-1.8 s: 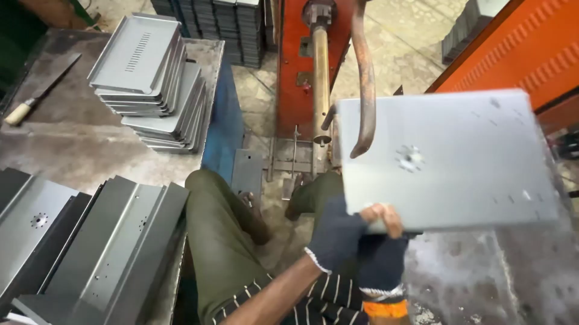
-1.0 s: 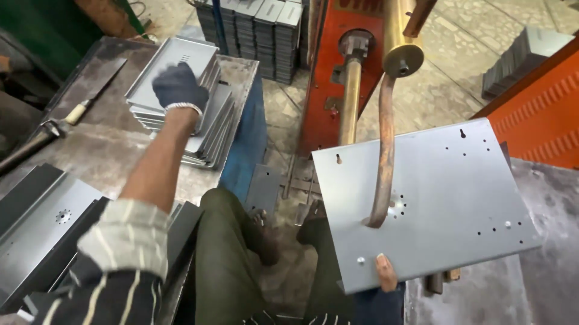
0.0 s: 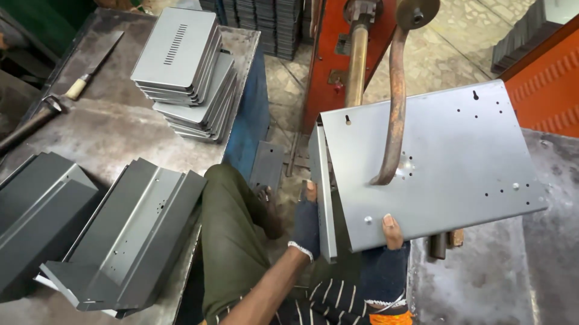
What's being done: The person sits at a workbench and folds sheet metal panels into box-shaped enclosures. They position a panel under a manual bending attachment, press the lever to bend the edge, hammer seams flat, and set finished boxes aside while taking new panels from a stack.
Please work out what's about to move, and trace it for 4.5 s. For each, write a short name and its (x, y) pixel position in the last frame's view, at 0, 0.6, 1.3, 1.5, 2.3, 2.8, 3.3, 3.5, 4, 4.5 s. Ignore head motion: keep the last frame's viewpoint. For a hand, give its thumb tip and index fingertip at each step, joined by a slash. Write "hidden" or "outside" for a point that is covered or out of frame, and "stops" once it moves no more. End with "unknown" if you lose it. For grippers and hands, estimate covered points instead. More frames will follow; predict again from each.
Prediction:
grey sheet metal enclosure body: (431, 164) (423, 163) (445, 112) (445, 112) (436, 142) (439, 136) (453, 120) (448, 122) (450, 110) (441, 117)
small vented metal end panel: (322, 191) (333, 178) (366, 121) (364, 119) (371, 192) (430, 209) (432, 194) (438, 192) (452, 187) (420, 191)
left hand: (309, 183)/(328, 196) (323, 181)/(332, 178) (371, 198)/(340, 126) (368, 198)/(339, 124) (329, 160)/(315, 124) (351, 169)/(363, 153) (354, 162)/(368, 149) (347, 168)/(359, 156) (378, 183)/(376, 151) (366, 187)/(353, 146)
right hand: (357, 313)/(373, 295) (381, 230)/(384, 215) (412, 167)/(401, 155) (409, 170)/(396, 158) (421, 215)/(418, 202) (480, 195)/(459, 188) (488, 190)/(466, 178) (483, 197)/(461, 184) (499, 169)/(476, 149) (489, 180)/(473, 170)

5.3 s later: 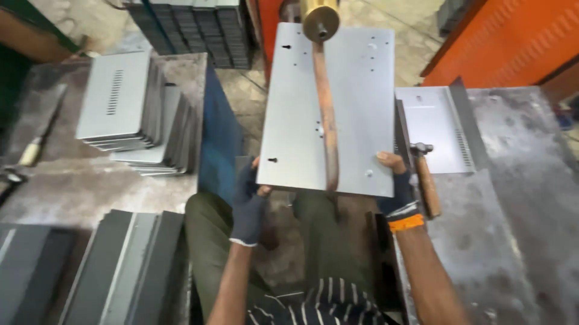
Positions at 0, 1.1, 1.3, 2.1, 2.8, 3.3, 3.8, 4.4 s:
grey sheet metal enclosure body: (331, 110) (383, 104) (380, 107) (350, 173) (402, 137) (396, 145) (385, 115) (391, 163)
small vented metal end panel: (324, 192) (380, 189) (363, 184) (298, 168) (314, 176) (312, 185) (300, 155) (295, 190)
left hand: (269, 182)/(256, 157) (321, 187)/(307, 152) (320, 190)/(303, 159) (313, 150)/(293, 117) (320, 184)/(302, 131) (319, 191)/(301, 140) (284, 142)/(296, 125) (254, 151)/(283, 143)
right hand: (383, 163)/(373, 155) (442, 148)/(419, 137) (438, 149)/(416, 138) (349, 134)/(356, 134) (350, 125)/(370, 140) (351, 140)/(368, 150) (339, 108)/(354, 116) (343, 150)/(362, 157)

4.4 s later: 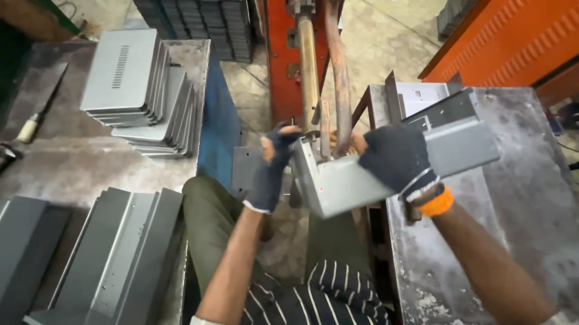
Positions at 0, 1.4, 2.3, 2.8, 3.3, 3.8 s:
grey sheet metal enclosure body: (400, 155) (261, 125) (265, 111) (267, 103) (264, 111) (276, 182)
small vented metal end panel: (306, 178) (343, 164) (345, 149) (348, 144) (344, 154) (361, 208)
left hand: (268, 138)/(295, 132) (307, 120)/(291, 126) (318, 112)/(302, 111) (318, 110)/(304, 109) (316, 112)/(302, 112) (325, 168)/(310, 173)
right hand: (355, 140)/(372, 149) (336, 170)/(347, 138) (354, 134)/(349, 121) (353, 135)/(351, 123) (348, 142)/(349, 129) (378, 157)/(369, 148)

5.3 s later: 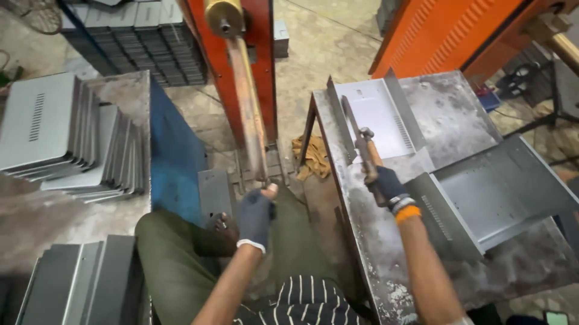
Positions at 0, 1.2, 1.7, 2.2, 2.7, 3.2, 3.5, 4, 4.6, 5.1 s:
long flat metal file: (364, 152) (266, 199) (258, 171) (260, 192) (347, 173) (348, 151) (335, 152) stops
grey sheet metal enclosure body: (81, 283) (81, 283) (81, 283) (81, 283) (81, 283) (81, 283) (81, 283) (81, 283) outside outside
left hand: (273, 187)/(271, 199) (235, 118)/(254, 121) (233, 99)/(247, 109) (236, 115)/(255, 117) (247, 180)/(252, 180) (302, 203)/(305, 203) (300, 203)/(303, 203) (272, 199)/(277, 199) (99, 323)/outside (75, 308)/(64, 285)
right hand: (366, 180)/(367, 174) (284, 224)/(272, 234) (271, 208)/(260, 221) (273, 231)/(263, 242) (342, 196)/(347, 191) (345, 167)/(350, 154) (354, 155)/(361, 147) (360, 178)/(369, 171) (139, 283)/(133, 271) (137, 310)/(93, 265)

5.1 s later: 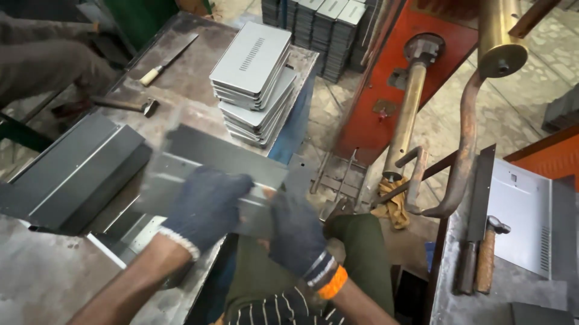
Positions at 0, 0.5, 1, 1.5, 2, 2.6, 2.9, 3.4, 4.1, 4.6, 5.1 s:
grey sheet metal enclosure body: (217, 185) (330, 181) (347, 179) (353, 187) (499, 168) outside (504, 202) (487, 219) (522, 184) (519, 164) (522, 161)
small vented metal end panel: (251, 55) (259, 60) (270, 27) (221, 163) (248, 176) (323, 192) (332, 191) (362, 209) (386, 172) (389, 157) (393, 158)
left hand: (244, 215)/(248, 192) (300, 85)/(290, 56) (252, 36)/(257, 18) (225, 189)/(227, 158) (223, 201)/(261, 162) (333, 198)/(354, 198) (339, 200)/(364, 204) (366, 199)/(377, 210) (418, 253)/(392, 166) (420, 229)/(395, 150) (420, 227)/(397, 150)
right hand: (263, 245)/(264, 190) (328, 233)/(366, 205) (337, 225)/(380, 206) (337, 231)/(382, 215) (413, 214)/(485, 193) (461, 243)/(471, 222) (472, 253)/(462, 227) (445, 275)/(448, 262) (472, 232)/(462, 217) (472, 211)/(461, 199) (472, 209)/(461, 196)

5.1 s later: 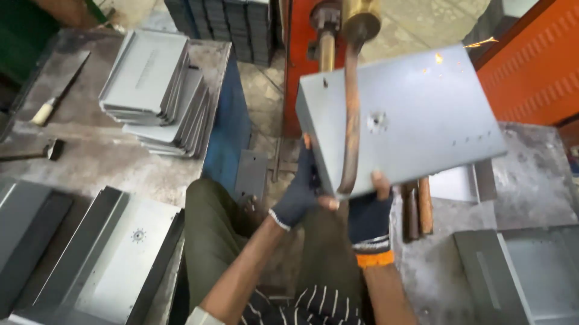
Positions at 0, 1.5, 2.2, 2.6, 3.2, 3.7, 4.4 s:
grey sheet metal enclosure body: (400, 121) (398, 131) (397, 122) (391, 127) (370, 123) (350, 114) (365, 129)
small vented metal end panel: (313, 140) (368, 212) (388, 203) (370, 203) (351, 203) (326, 192) (340, 203)
left hand: (336, 208)/(303, 136) (308, 178)/(320, 155) (328, 181)/(332, 161) (331, 201)/(328, 168) (307, 190)/(295, 157) (280, 177)/(270, 154) (296, 179)/(276, 151)
right hand: (380, 174)/(371, 163) (442, 188)/(430, 181) (448, 160)/(427, 147) (442, 164)/(430, 162) (420, 170)/(409, 163) (398, 168)/(393, 160) (386, 186)/(394, 179)

